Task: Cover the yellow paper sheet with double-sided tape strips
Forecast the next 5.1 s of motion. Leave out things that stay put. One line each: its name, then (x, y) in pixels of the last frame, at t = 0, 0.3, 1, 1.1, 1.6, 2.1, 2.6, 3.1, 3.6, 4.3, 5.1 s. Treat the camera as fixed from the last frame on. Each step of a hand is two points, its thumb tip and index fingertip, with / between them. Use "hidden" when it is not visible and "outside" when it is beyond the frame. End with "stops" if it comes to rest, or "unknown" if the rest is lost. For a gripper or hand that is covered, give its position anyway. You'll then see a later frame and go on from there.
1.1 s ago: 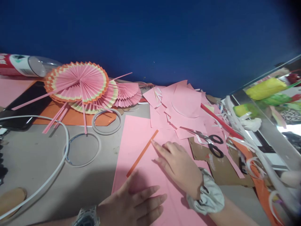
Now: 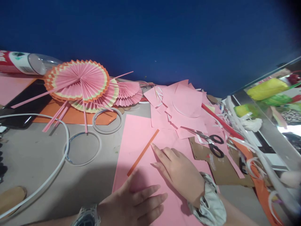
narrow orange paper strip: (143, 153) (143, 152) (143, 153) (143, 153) (143, 153) (144, 152) (144, 152) (144, 151) (145, 151) (145, 151) (155, 146)
left hand: (149, 219)/(163, 207) (148, 220)/(162, 208) (148, 218)/(163, 208) (148, 215)/(162, 207) (149, 208)/(162, 205) (149, 203)/(165, 200) (148, 204)/(165, 201) (150, 215)/(162, 205) (150, 216)/(159, 208) (149, 216)/(159, 209) (149, 210)/(157, 197)
right hand: (154, 163)/(152, 145) (155, 161)/(152, 144) (152, 166)/(148, 149) (152, 167)/(146, 149) (160, 149)/(156, 134) (155, 165)/(145, 148) (156, 159)/(149, 144) (160, 153)/(156, 139) (150, 182)/(137, 165) (146, 192)/(133, 170) (151, 182)/(139, 166)

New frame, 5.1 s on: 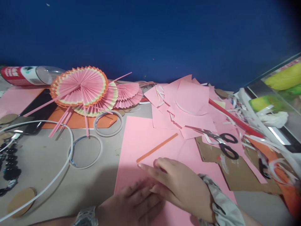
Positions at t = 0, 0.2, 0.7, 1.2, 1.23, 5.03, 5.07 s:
narrow orange paper strip: (157, 148) (162, 144) (168, 145) (167, 140) (168, 139) (169, 136) (169, 136)
stack of pink paper scraps: (186, 105) (186, 105) (186, 105) (186, 105) (186, 105) (184, 96) (185, 96)
left hand: (152, 216)/(162, 203) (150, 211)/(159, 194) (150, 196)/(160, 186) (143, 182)/(149, 169) (142, 180)/(147, 167) unknown
right hand: (153, 186)/(141, 169) (152, 182)/(143, 159) (174, 158)/(178, 140) (183, 151)/(195, 137) (183, 151)/(194, 137) (174, 117)/(174, 100) (174, 120)/(173, 101)

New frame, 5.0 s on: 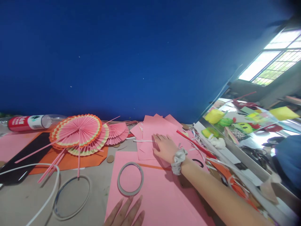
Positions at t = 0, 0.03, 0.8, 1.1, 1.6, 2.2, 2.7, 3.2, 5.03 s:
plain pink pleated paper fan: (117, 132) (117, 132) (117, 132) (117, 132) (117, 132) (117, 132) (116, 133) (110, 122) (117, 132)
right hand: (154, 149)/(153, 135) (154, 152)/(152, 136) (162, 144)/(157, 132) (160, 147)/(159, 135) (130, 125)/(131, 120) (144, 145)/(142, 145) (125, 144)/(120, 135) (121, 120)/(117, 120) (162, 153)/(152, 146)

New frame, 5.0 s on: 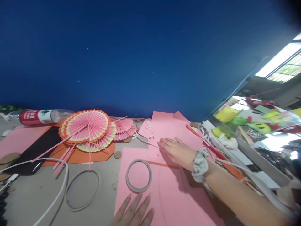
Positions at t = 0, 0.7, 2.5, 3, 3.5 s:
stack of pink paper scraps: (168, 134) (167, 118) (167, 135) stops
yellow paper sheet: hidden hidden (194, 130) (212, 105) (163, 173)
right hand: (170, 151)/(159, 143) (173, 126)/(172, 121) (191, 128)/(192, 125) (227, 99)/(220, 100) (186, 150)/(189, 156)

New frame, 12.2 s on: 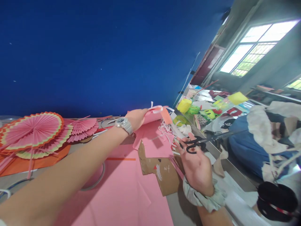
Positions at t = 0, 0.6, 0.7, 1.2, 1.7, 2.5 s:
stack of pink paper scraps: (150, 117) (145, 106) (147, 106) (166, 57) (154, 97) (147, 121)
black-handled scissors: (207, 140) (151, 159) (150, 159) (151, 160) (151, 160) (153, 158)
left hand: (149, 119)/(148, 114) (143, 94)/(150, 88) (143, 92)/(152, 86) (148, 63)/(155, 46) unknown
right hand: (196, 145)/(188, 135) (156, 161)/(152, 157) (154, 161)/(152, 158) (153, 162)/(152, 159) (155, 163)/(153, 159) (157, 160)/(156, 156)

